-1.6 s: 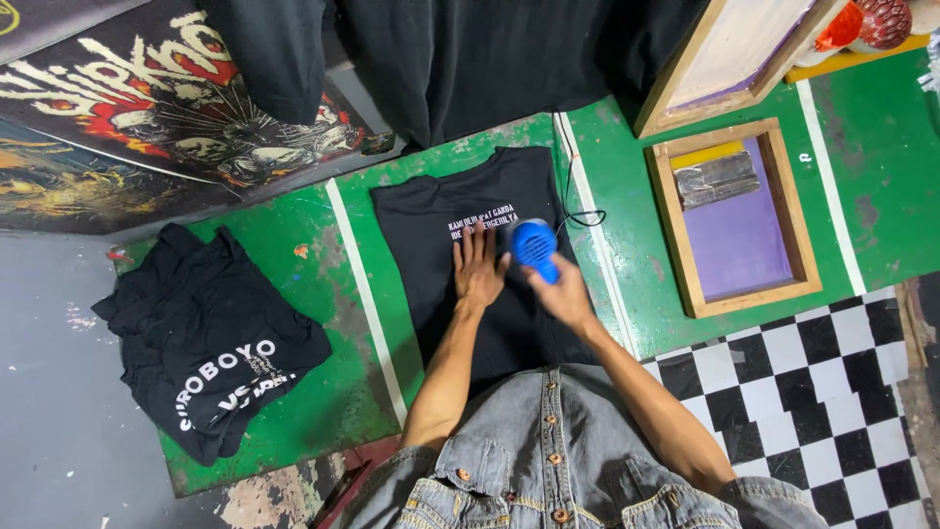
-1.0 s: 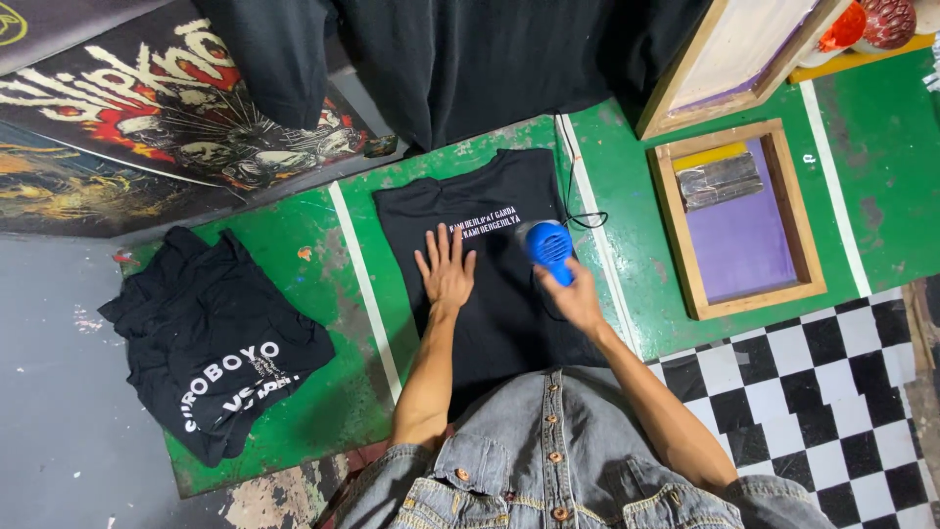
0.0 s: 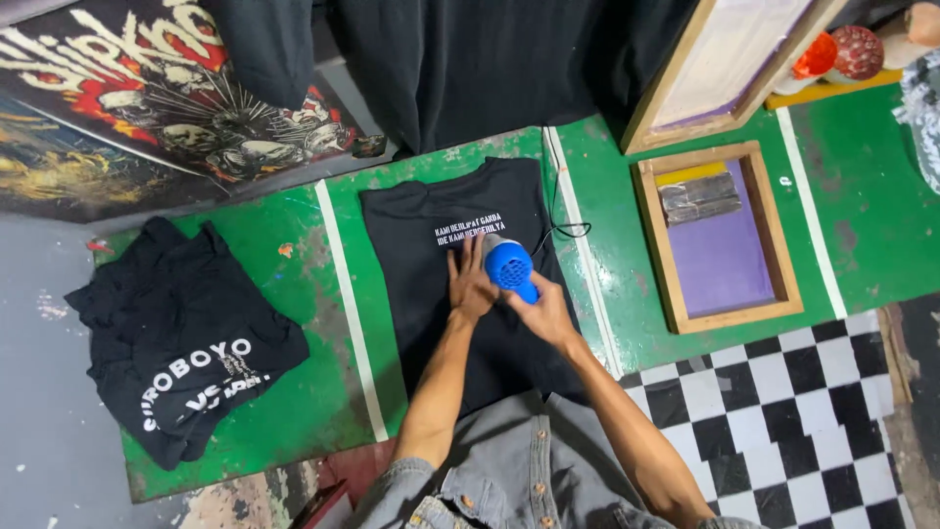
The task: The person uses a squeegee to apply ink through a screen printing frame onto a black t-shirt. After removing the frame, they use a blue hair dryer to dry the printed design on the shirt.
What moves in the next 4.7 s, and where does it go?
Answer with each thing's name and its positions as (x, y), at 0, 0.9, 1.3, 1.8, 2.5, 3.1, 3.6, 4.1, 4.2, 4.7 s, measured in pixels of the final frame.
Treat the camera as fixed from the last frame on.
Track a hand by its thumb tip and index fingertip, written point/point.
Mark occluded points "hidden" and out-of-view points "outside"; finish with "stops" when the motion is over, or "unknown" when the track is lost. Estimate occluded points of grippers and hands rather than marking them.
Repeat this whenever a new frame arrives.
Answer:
blue hair dryer: (508, 266) (496, 267) (540, 262) (508, 264) (527, 267) (491, 274) (513, 266) (542, 258) (520, 267) (424, 315)
left hand: (491, 282)/(487, 244) (512, 274)/(510, 242) (464, 264)/(446, 234) (510, 274)/(485, 235) (461, 273)/(446, 243) (512, 291)/(492, 253) (479, 277)/(464, 244) (476, 270)/(458, 238) (496, 272)/(482, 239) (538, 276)/(530, 241)
right hand: (503, 293)/(514, 294) (493, 290)/(504, 294) (531, 283)/(539, 293) (498, 288)/(506, 296) (515, 287)/(524, 296) (485, 297)/(492, 299) (506, 287)/(512, 293) (530, 277)/(536, 289) (510, 287)/(516, 295) (434, 336)/(442, 330)

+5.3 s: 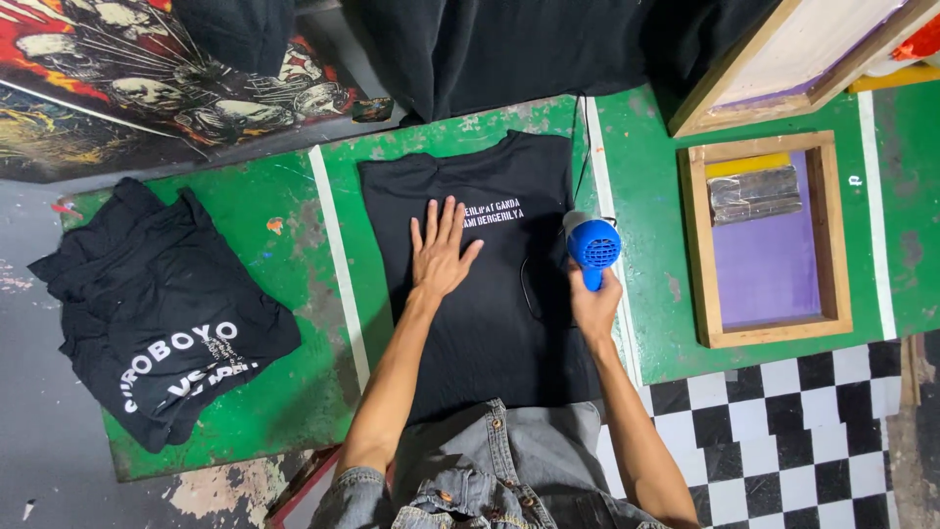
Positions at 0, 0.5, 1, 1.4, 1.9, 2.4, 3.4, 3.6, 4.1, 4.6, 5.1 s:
blue hair dryer: (593, 244) (430, 299) (544, 252) (568, 252) (429, 305) (562, 251) (474, 272) (540, 244) (587, 237) (510, 255) (530, 244)
left hand: (480, 244)/(463, 206) (558, 259)/(550, 215) (484, 259)/(470, 222) (476, 254)/(450, 222) (565, 266)/(557, 227) (478, 246)/(467, 214) (504, 251)/(504, 215) (480, 246)/(474, 213) (492, 239)/(469, 206) (514, 263)/(517, 224) (490, 243)/(465, 207)
right hand: (571, 265)/(576, 277) (437, 315)/(454, 314) (540, 279)/(545, 283) (558, 276)/(562, 284) (435, 324)/(449, 319) (551, 274)/(557, 284) (476, 298)/(485, 299) (527, 271)/(535, 279) (564, 259)/(571, 277) (501, 281)/(511, 290) (513, 269)/(523, 281)

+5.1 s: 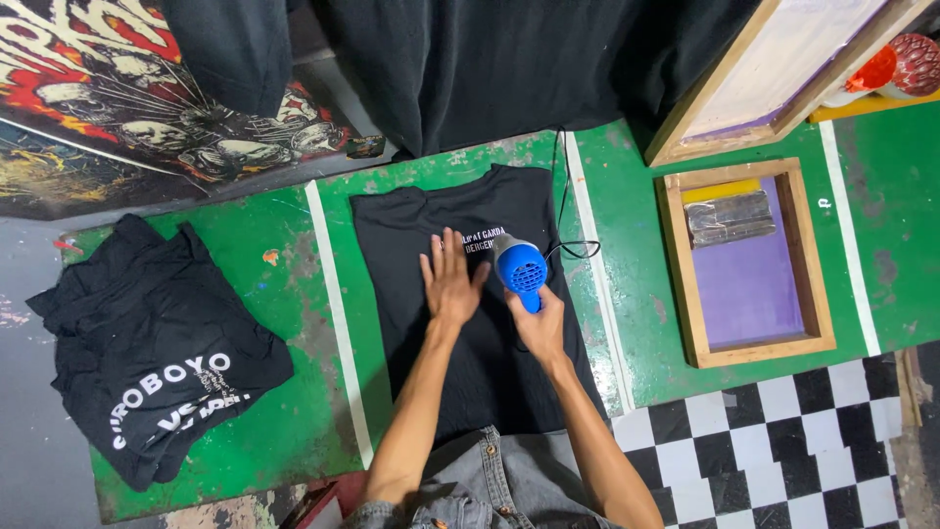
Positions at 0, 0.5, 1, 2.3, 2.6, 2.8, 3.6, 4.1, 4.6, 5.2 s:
blue hair dryer: (521, 267) (443, 303) (550, 263) (554, 265) (575, 262) (527, 269) (551, 265) (478, 282) (489, 283) (583, 269)
left hand: (484, 268)/(459, 235) (544, 290)/(535, 249) (456, 275)/(440, 242) (463, 275)/(445, 242) (465, 271)/(443, 241) (513, 279)/(496, 244) (456, 275)/(439, 243) (513, 278)/(507, 245) (501, 280)/(490, 244) (465, 272)/(440, 244)
right hand: (506, 292)/(516, 304) (451, 325)/(461, 319) (540, 288)/(546, 293) (540, 287)/(547, 295) (560, 283)/(568, 297) (518, 295)/(527, 301) (538, 287)/(546, 298) (478, 306)/(482, 304) (489, 310)/(498, 311) (567, 289)/(573, 300)

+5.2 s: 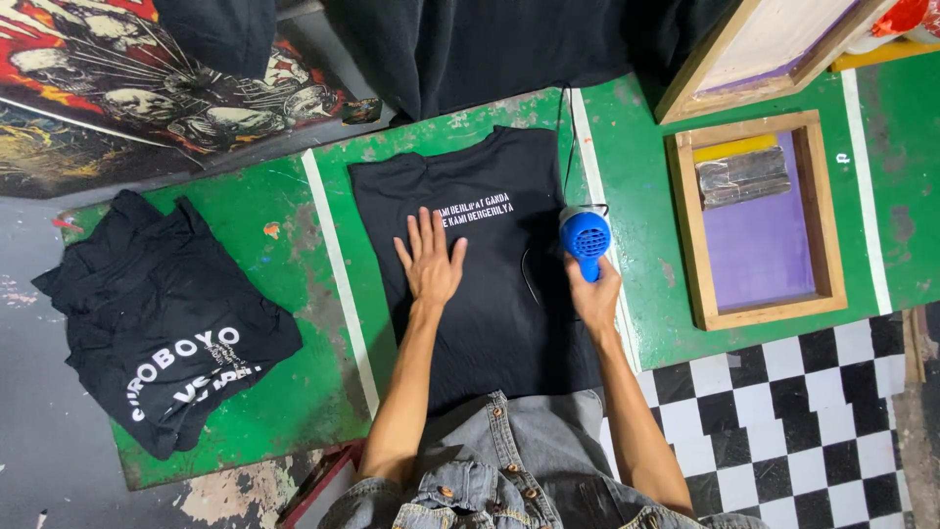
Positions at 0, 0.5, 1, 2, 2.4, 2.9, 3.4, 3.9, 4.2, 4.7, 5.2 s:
blue hair dryer: (585, 237) (447, 273) (514, 243) (413, 294) (538, 223) (591, 225) (411, 295) (542, 232) (615, 230) (455, 267) (445, 273)
left hand: (464, 242)/(438, 213) (546, 252)/(535, 216) (489, 251)/(478, 217) (550, 242)/(542, 204) (489, 245)/(477, 212) (475, 243)/(453, 215) (537, 244)/(530, 206) (478, 249)/(462, 217) (443, 251)/(421, 223) (520, 247)/(507, 212) (521, 247)/(511, 213)
right hand: (568, 257)/(575, 269) (450, 295)/(458, 283) (510, 270)/(515, 270) (431, 315)/(440, 305) (524, 247)/(531, 253) (572, 242)/(577, 257) (425, 317)/(438, 309) (531, 255)/(539, 262) (594, 247)/(600, 263) (461, 295)/(472, 294) (455, 299)/(466, 295)

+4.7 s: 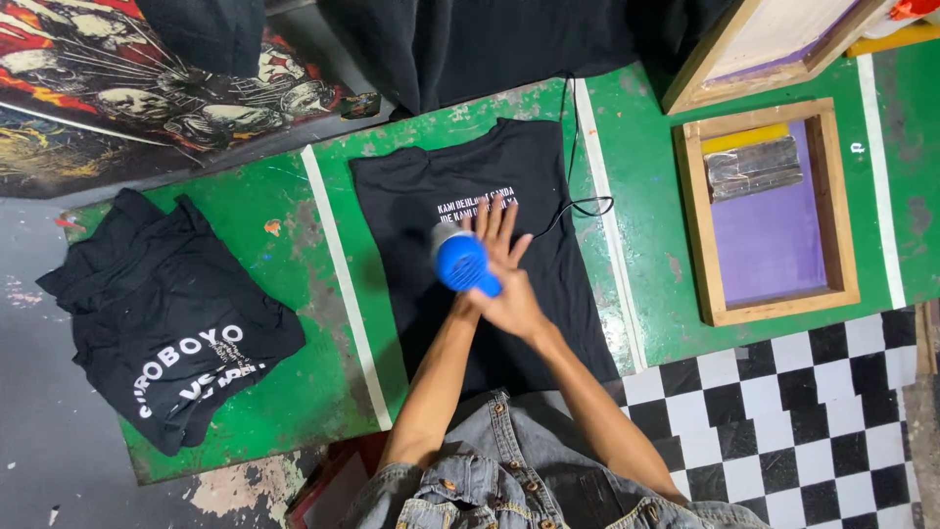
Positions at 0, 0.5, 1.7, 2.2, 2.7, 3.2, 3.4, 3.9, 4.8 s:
blue hair dryer: (461, 260) (451, 266) (396, 309) (554, 217) (615, 215) (412, 296) (430, 280) (612, 221) (389, 311)
left hand: (528, 239)/(515, 204) (529, 239)/(519, 204) (560, 246)/(552, 208) (487, 243)/(479, 210) (456, 245)/(438, 215) (552, 242)/(544, 204) (545, 240)/(538, 203) (452, 236)/(433, 206) (554, 245)/(547, 202)
right hand: (467, 288)/(478, 287) (461, 292)/(472, 288) (417, 330)/(429, 317) (535, 240)/(542, 249) (587, 232)/(588, 247) (427, 322)/(435, 310) (441, 307)/(451, 300) (593, 240)/(599, 253) (407, 335)/(419, 321)

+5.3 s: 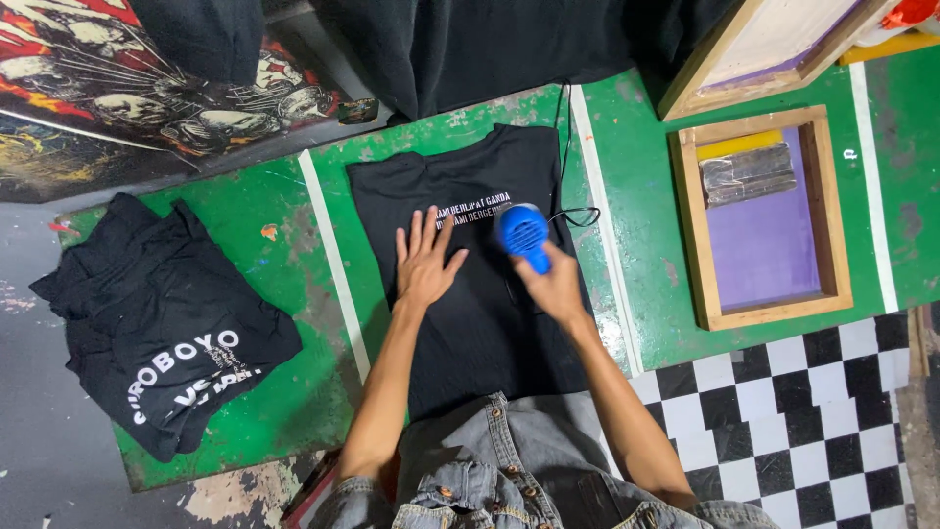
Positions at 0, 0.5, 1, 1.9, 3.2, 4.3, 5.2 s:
blue hair dryer: (523, 232) (578, 228) (399, 310) (602, 231) (516, 235) (425, 282) (610, 223)
left hand: (464, 253)/(452, 217) (462, 250)/(442, 218) (545, 250)/(539, 212) (457, 250)/(444, 216) (506, 249)/(501, 213) (540, 242)/(531, 205) (460, 243)/(445, 212)
right hand: (515, 258)/(523, 262) (560, 249)/(566, 260) (421, 334)/(428, 316) (582, 250)/(589, 266) (510, 262)/(517, 265) (437, 312)/(442, 300) (591, 241)/(598, 260)

